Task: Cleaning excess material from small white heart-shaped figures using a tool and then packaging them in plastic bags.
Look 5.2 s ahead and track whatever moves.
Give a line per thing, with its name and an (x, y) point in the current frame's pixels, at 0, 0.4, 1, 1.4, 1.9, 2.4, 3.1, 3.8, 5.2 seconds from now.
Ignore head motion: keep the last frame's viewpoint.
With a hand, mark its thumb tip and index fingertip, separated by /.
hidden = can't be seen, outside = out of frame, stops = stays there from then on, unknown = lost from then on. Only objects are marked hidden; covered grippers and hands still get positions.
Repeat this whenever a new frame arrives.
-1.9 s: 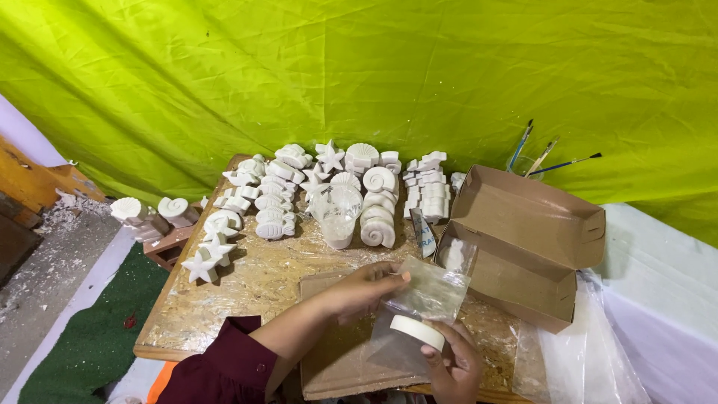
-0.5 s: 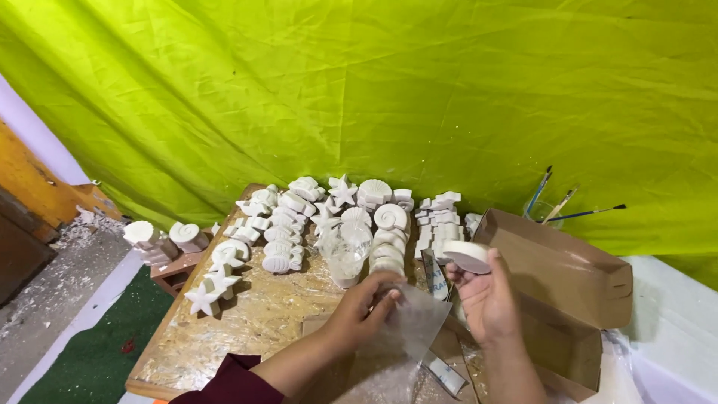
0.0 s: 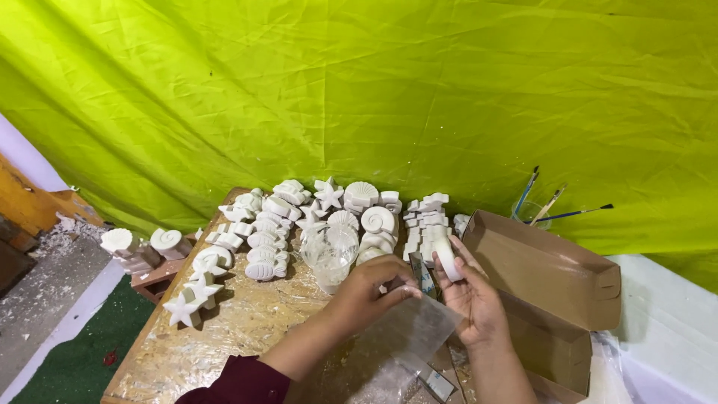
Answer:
white spiral shell figure: (447, 259) (446, 258) (438, 274) (427, 280) (430, 279) (430, 279) (440, 273) (444, 273) (433, 290)
small clear plastic bag: (411, 339) (398, 339) (397, 345) (393, 348) (394, 346) (393, 340) (425, 353) (427, 357) (404, 359)
left hand: (410, 294)/(413, 286) (390, 293)/(397, 287) (390, 297)/(398, 286) (394, 299)/(400, 287) (394, 297)/(398, 289) (388, 288)/(385, 278) (403, 308)/(406, 296) (406, 309)/(405, 295) (404, 299)/(401, 295)
right hand: (457, 264)/(452, 241) (460, 264)/(457, 240) (444, 271)/(445, 246) (435, 280)/(438, 252) (434, 280)/(441, 254) (441, 273)/(441, 253) (450, 269)/(452, 250) (457, 268)/(460, 249) (440, 286)/(456, 271)

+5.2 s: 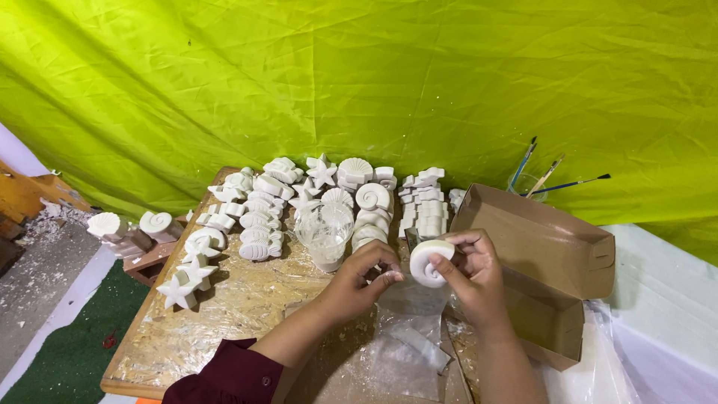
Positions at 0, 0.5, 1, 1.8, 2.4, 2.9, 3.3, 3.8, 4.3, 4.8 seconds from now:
white spiral shell figure: (430, 264) (411, 284) (400, 296) (408, 271) (414, 253) (413, 273) (401, 257) (399, 254) (406, 287) (413, 288)
small clear plastic bag: (402, 331) (387, 327) (384, 330) (395, 287) (451, 234) (429, 238) (412, 221) (416, 219) (418, 250) (413, 258)
left hand: (401, 272)/(398, 270) (399, 270)/(396, 269) (390, 257)/(388, 255) (376, 248)/(376, 250) (403, 277)/(390, 241) (409, 281)/(404, 264) (400, 273)/(385, 246) (405, 278)/(381, 226) (389, 258)/(390, 260) (386, 256)/(387, 255)
right hand: (437, 259)/(453, 244) (412, 281)/(416, 262) (400, 286)/(399, 266) (380, 334)/(391, 335) (423, 257)/(433, 246) (434, 246)/(437, 226) (407, 276)/(424, 237) (406, 269)/(420, 238) (429, 249)/(424, 244) (437, 243)/(425, 247)

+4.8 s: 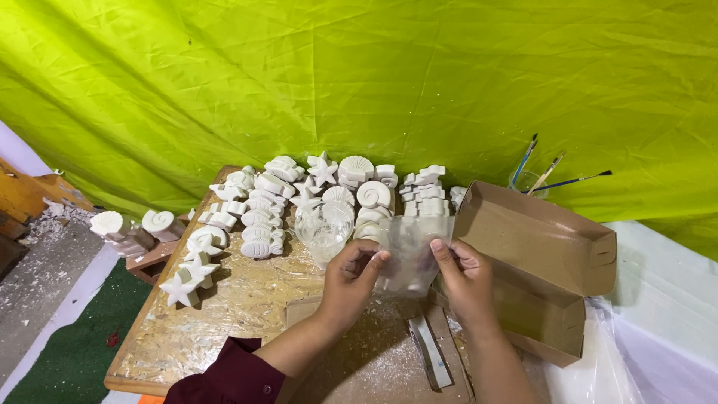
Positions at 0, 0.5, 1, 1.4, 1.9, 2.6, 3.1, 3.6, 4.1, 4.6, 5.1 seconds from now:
white spiral shell figure: (413, 286) (403, 291) (402, 293) (398, 292) (417, 261) (388, 245) (373, 235) (382, 238) (394, 254) (417, 248) (407, 304)
small clear plastic bag: (413, 256) (403, 265) (400, 270) (402, 269) (436, 242) (381, 290) (373, 277) (386, 291) (392, 300) (409, 290) (394, 359)
left hand: (385, 254)/(386, 253) (383, 250)/(382, 246) (381, 250)/(378, 246) (377, 249)/(371, 250) (383, 253)/(393, 290) (373, 240)/(397, 248) (369, 233)/(387, 236) (384, 273)/(392, 240) (390, 280)/(392, 250) (405, 306)/(412, 273) (347, 364)/(375, 319)
right hand: (436, 241)/(424, 245) (436, 246)/(428, 244) (433, 251)/(431, 247) (399, 287)/(417, 274) (423, 239)/(431, 234) (369, 314)/(360, 297) (374, 328)/(354, 313) (433, 268)/(427, 253) (404, 257)/(405, 243) (420, 247)/(427, 238) (414, 309)/(421, 289)

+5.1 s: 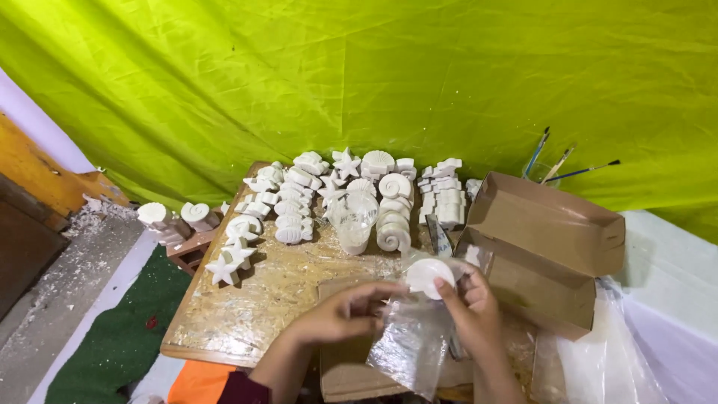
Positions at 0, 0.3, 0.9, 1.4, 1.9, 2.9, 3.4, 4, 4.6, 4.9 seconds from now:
white spiral shell figure: (430, 277) (413, 288) (414, 292) (420, 297) (420, 297) (420, 297) (420, 297) (420, 297) (415, 317) (414, 319)
left hand: (379, 326)/(405, 286) (358, 341)/(395, 314) (365, 344)/(395, 318) (383, 350)/(391, 345) (397, 355)/(404, 345) (401, 352)/(405, 335) (402, 355)/(409, 333) (401, 345)/(405, 329) (387, 332)/(390, 328) (401, 342)/(401, 317)
right hand: (437, 281)/(442, 265) (419, 293)/(440, 269) (437, 302)/(434, 281) (431, 358)/(428, 328) (439, 371)/(435, 352) (440, 343)/(437, 332) (434, 346)/(429, 329) (425, 354)/(417, 329) (443, 345)/(436, 326) (442, 334)/(443, 308)

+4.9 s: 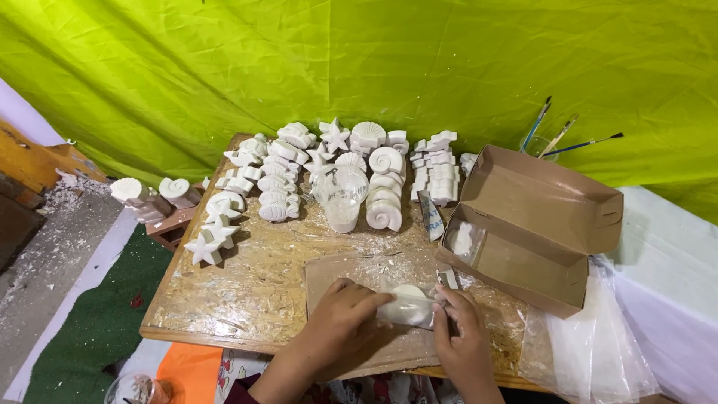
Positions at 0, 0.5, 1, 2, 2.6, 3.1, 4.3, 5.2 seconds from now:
white spiral shell figure: (406, 302) (407, 299) (399, 301) (401, 303) (406, 297) (403, 297) (432, 283) (493, 246)
small clear plastic bag: (406, 305) (406, 304) (400, 307) (401, 306) (408, 301) (404, 300) (432, 284) (493, 249)
left hand: (392, 325)/(392, 299) (389, 324)/(394, 296) (392, 329)/(403, 293) (387, 322)/(401, 294) (394, 319)/(400, 289) (394, 314)/(397, 291) (425, 274)/(440, 249) (398, 225)/(406, 223)
right hand: (435, 315)/(436, 289) (412, 323)/(411, 305) (396, 328)/(401, 295) (400, 333)/(400, 292) (407, 327)/(416, 290) (412, 324)/(415, 296) (433, 289)/(453, 247) (494, 243)/(500, 228)

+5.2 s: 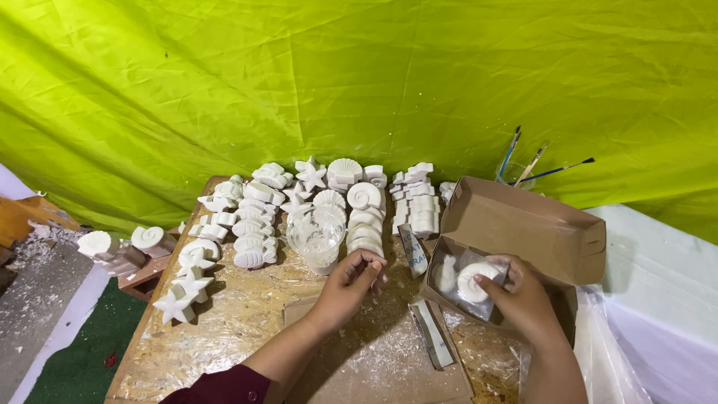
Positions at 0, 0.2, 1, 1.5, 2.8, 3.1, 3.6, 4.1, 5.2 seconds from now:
folded grey sandpaper strip: (432, 334) (432, 334) (432, 334) (422, 337) (415, 342) stops
left hand: (377, 269)/(385, 266) (377, 270)/(385, 267) (393, 309)/(397, 308) (267, 232)/(262, 237) (281, 247)/(244, 213) (281, 247)/(242, 213) (290, 252)/(271, 214) (278, 248)/(298, 231) (246, 217)/(228, 192)
right hand: (478, 280)/(483, 263) (475, 283)/(479, 266) (475, 272)/(478, 261) (434, 331)/(435, 318) (421, 345)/(423, 328) (422, 345)/(422, 327) (416, 347)/(424, 325) stops

